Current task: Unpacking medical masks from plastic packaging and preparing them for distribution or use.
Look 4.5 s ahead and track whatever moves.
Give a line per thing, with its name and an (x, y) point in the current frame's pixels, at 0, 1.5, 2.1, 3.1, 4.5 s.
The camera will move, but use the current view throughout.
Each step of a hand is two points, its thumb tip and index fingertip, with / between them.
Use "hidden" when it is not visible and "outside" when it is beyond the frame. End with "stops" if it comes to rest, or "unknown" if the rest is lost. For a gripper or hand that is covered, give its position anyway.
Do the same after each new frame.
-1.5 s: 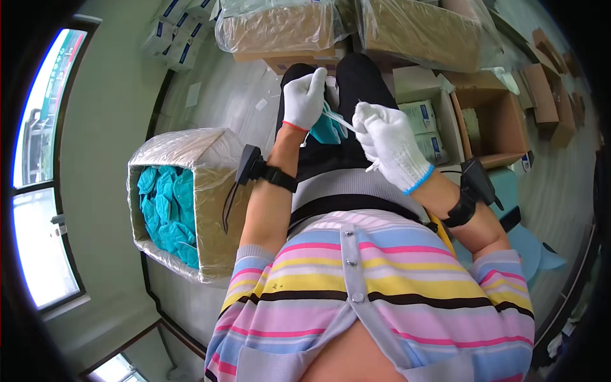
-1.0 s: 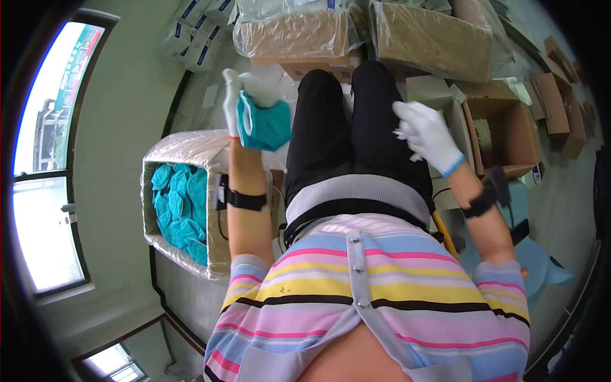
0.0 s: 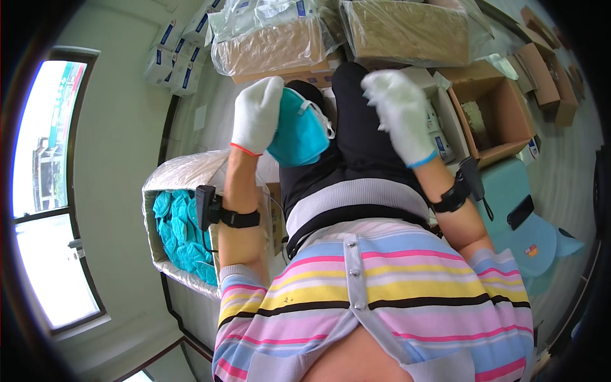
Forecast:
teal folded mask: (299, 129) (187, 167) hidden hidden hidden
bundle of white elastic straps: (376, 103) (380, 133) (348, 119) (356, 117) (395, 74)
left hand: (276, 79)/(280, 95) (163, 174)/(169, 180) (219, 169)/(218, 159) (331, 132)/(343, 154) (308, 131)/(309, 131)
right hand: (370, 84)/(368, 82) (374, 90)/(371, 110) (354, 74)/(338, 84) (356, 84)/(338, 95) (407, 38)/(417, 53)

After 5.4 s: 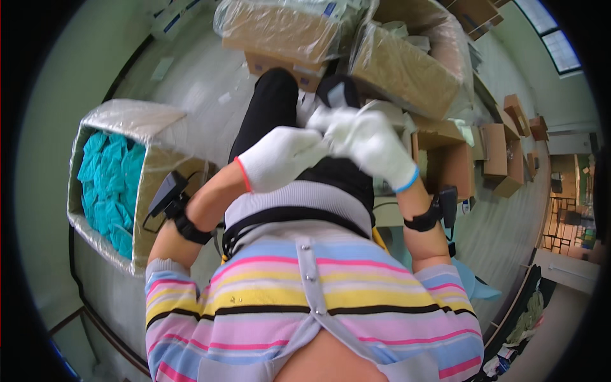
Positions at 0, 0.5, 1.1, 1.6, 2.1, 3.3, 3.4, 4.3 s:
bundle of white elastic straps: (342, 129) (378, 166) (400, 121) (516, 90) (427, 49) hidden hidden hidden
left hand: (317, 153)/(313, 160) (346, 177)/(337, 214) (327, 79)/(308, 110) (305, 95)/(292, 109) (287, 117)/(288, 120) (290, 121)/(291, 123) (291, 121)/(292, 123) (289, 114)/(294, 117)
right hand: (331, 139)/(327, 138) (366, 185)/(360, 207) (410, 103)/(410, 124) (529, 86)/(516, 102) (432, 33)/(428, 36) (432, 58)/(430, 59) (434, 65)/(432, 69) (380, 90)/(373, 89)

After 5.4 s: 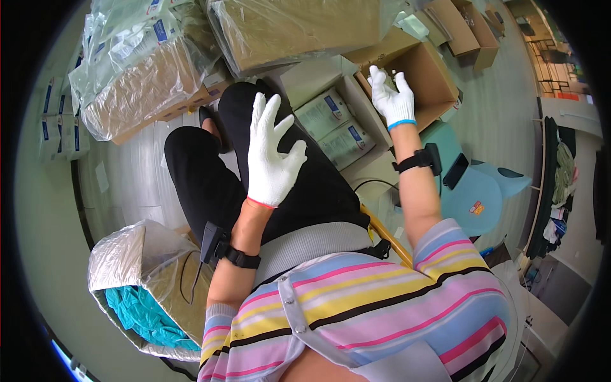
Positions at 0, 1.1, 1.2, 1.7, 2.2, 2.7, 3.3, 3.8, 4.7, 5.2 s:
white plastic mask packets: (322, 113) (322, 113) (322, 113) (326, 122) (359, 124) (223, 172) (230, 214) (245, 240) (263, 199) (276, 209)
teal mask with white straps: hidden hidden hidden hidden hidden hidden hidden hidden (274, 170) (267, 192)
left hand: (295, 146)/(275, 98) (276, 136)/(274, 116) (275, 135)/(273, 117) (278, 134)/(278, 116) (296, 134)/(290, 114) (240, 171)/(241, 156) (281, 221)/(280, 214) (246, 181)/(242, 180) (254, 224)/(252, 227) (258, 222)/(240, 209)
right hand: (397, 73)/(379, 68) (347, 136)/(343, 130) (346, 136)/(342, 130) (345, 136)/(344, 129) (382, 91)/(374, 94) (302, 117)/(280, 111) (269, 137)/(262, 134) (251, 165)/(253, 161) (266, 98)/(278, 106) (266, 117)/(273, 119)

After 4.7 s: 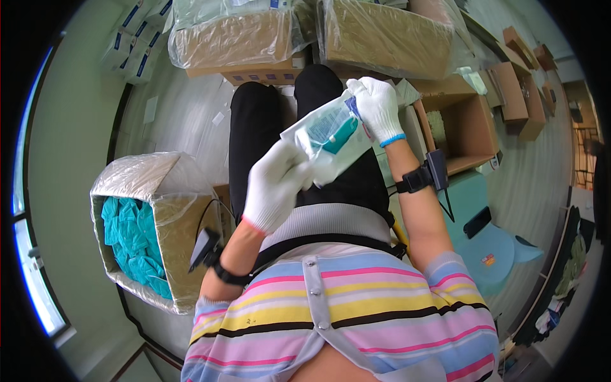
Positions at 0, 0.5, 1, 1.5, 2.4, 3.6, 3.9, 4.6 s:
white plastic mask packets: (329, 138) (333, 156) (336, 152) (356, 155) (364, 161) (344, 177) (329, 154) outside
teal mask with white straps: (338, 135) (323, 152) (281, 120) (292, 158) (313, 178) (214, 171) (191, 195) (231, 91)
teal mask with white straps: hidden hidden hidden hidden (346, 127) (207, 108) (184, 168) (248, 75)
left hand: (305, 165)/(303, 166) (302, 177)/(290, 161) (251, 97)/(249, 85) (329, 117)/(328, 110) (322, 131)/(323, 133) (184, 128)/(185, 124) (163, 162)/(164, 156) (230, 43)/(214, 32)
right hand: (350, 81)/(355, 93) (349, 88)/(352, 96) (354, 100)/(352, 98) (347, 108)/(346, 101) (369, 90)/(366, 95) (362, 113)/(363, 116) (355, 93)/(354, 91) outside

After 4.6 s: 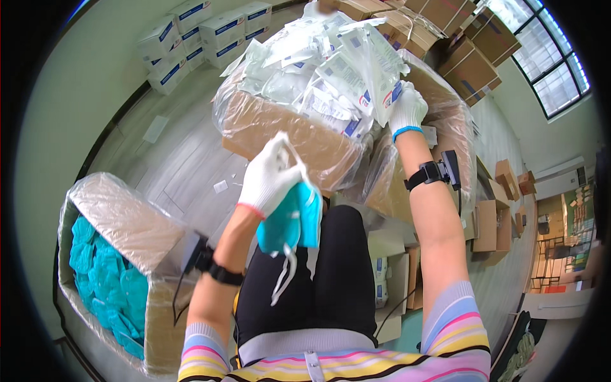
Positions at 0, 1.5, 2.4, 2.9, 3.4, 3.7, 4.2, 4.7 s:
white plastic mask packets: (374, 72) (337, 82) (334, 96) stops
teal mask with white straps: (283, 222) (293, 159) (281, 158) (319, 216) (286, 212) (366, 312) (346, 258) (328, 275)
teal mask with white straps: (305, 214) (302, 155) (294, 150) (331, 209) (355, 223) (363, 222) (351, 236) (335, 257)
left hand: (301, 168)/(286, 136) (305, 113)/(300, 117) (286, 106)/(274, 108) (304, 167)/(295, 170) (271, 197)/(274, 195) (371, 288)/(365, 279) (335, 249)/(331, 244) (310, 265)/(315, 256)
right hand: (397, 88)/(400, 89) (331, 109)/(316, 97) (359, 106)/(355, 104) (332, 226)/(329, 218) (369, 233)/(361, 218) (366, 235)/(362, 222) (354, 263)/(349, 255) (377, 282)/(419, 237)

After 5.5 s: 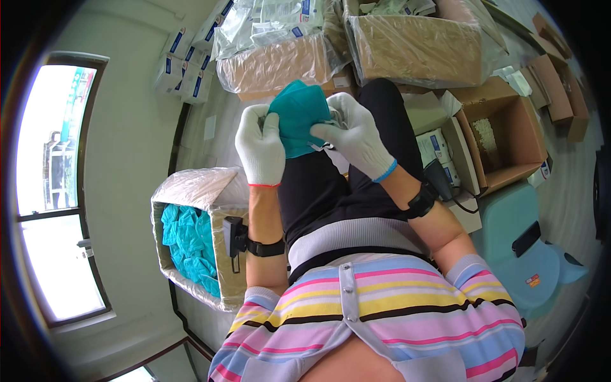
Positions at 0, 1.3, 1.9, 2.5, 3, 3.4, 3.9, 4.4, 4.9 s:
teal mask with white straps: (300, 119) (273, 155) (272, 185) (275, 182) (274, 181) (266, 185) (269, 184) stops
teal mask with white straps: (298, 103) (273, 146) (273, 180) (276, 178) (276, 177) (268, 180) (270, 180) stops
left hand: (273, 114)/(271, 111) (239, 146)/(241, 136) (336, 156)/(334, 141) (331, 158)/(333, 157) (314, 152)/(313, 159) (302, 147)/(300, 154) (288, 133)/(301, 149) (297, 142)/(307, 156) (312, 145)/(318, 160)
right hand: (315, 130)/(323, 112) (399, 115)/(393, 132) (338, 145)/(340, 156) (336, 149)/(342, 159) (321, 167)/(326, 175) (408, 170)/(403, 175) (364, 167)/(362, 163) (352, 195)/(354, 193) (342, 183)/(346, 177)

